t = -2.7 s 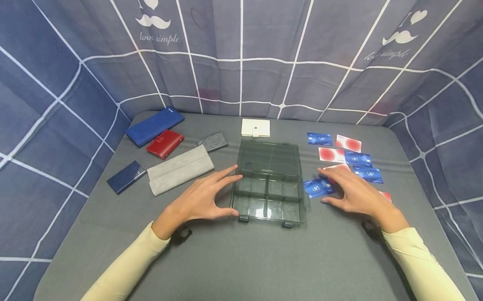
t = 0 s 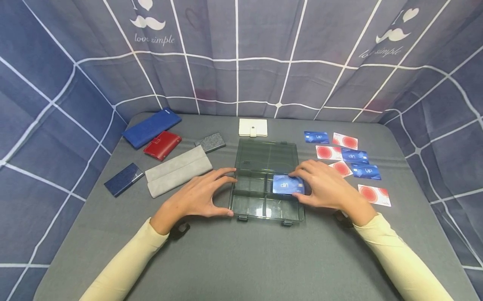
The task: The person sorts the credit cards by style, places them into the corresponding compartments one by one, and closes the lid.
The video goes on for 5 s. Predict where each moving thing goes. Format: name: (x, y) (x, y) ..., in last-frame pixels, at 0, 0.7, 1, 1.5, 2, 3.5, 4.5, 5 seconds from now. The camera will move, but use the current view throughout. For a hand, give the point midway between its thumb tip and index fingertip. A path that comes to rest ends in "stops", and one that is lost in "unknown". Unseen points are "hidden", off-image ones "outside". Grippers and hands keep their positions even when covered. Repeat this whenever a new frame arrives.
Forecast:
right hand: (292, 187) (286, 187) (283, 187) (282, 188) (283, 187) (321, 139) stops

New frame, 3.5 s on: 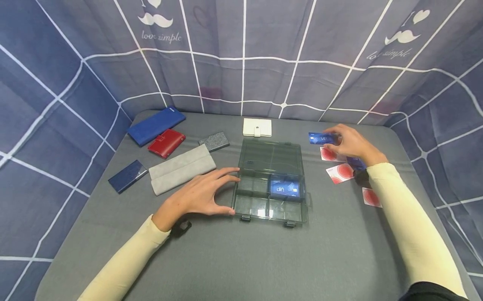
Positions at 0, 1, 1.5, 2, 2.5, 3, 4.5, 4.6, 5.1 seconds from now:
blue VIP card: (321, 138) (321, 138) (321, 138) (319, 140) (315, 144) (313, 153) (291, 185) (290, 185) (285, 185)
right hand: (326, 140) (327, 140) (326, 140) (324, 141) (319, 146) (318, 155) (295, 186) (295, 187) (288, 187)

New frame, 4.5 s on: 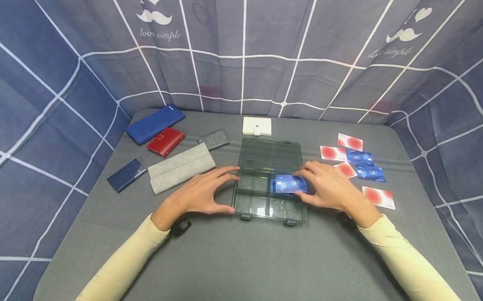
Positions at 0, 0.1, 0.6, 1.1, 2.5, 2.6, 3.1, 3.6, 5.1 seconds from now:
right hand: (295, 186) (295, 186) (288, 186) (285, 188) (324, 161) (327, 161) (338, 156) stops

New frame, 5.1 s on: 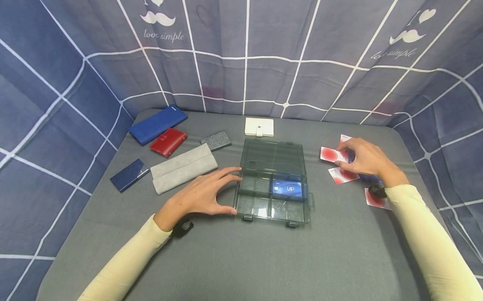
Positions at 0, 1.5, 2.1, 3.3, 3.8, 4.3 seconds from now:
red and white card: (334, 156) (305, 190) (294, 206) (287, 209) stops
right hand: (339, 158) (309, 192) (297, 209) (287, 212) (307, 194) (327, 181)

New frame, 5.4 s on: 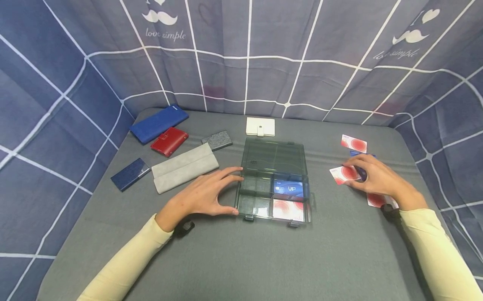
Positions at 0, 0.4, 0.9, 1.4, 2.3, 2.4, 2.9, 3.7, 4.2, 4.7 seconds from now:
red and white card: (345, 174) (345, 175) (345, 177) (344, 177) (333, 177) (331, 177) (315, 185) (296, 206) (292, 208) (289, 208)
right hand: (347, 176) (349, 178) (350, 179) (351, 180) (338, 180) (336, 180) (320, 188) (299, 208) (294, 210) (289, 213)

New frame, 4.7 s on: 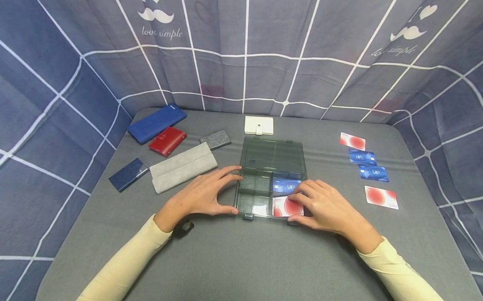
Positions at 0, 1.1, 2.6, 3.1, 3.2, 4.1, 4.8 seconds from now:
red and white card: (381, 197) (381, 197) (379, 194) (376, 191) (374, 190) (329, 180) (294, 189)
right hand: (288, 211) (329, 194) (385, 201) (383, 198) (380, 196) (332, 187) (296, 195)

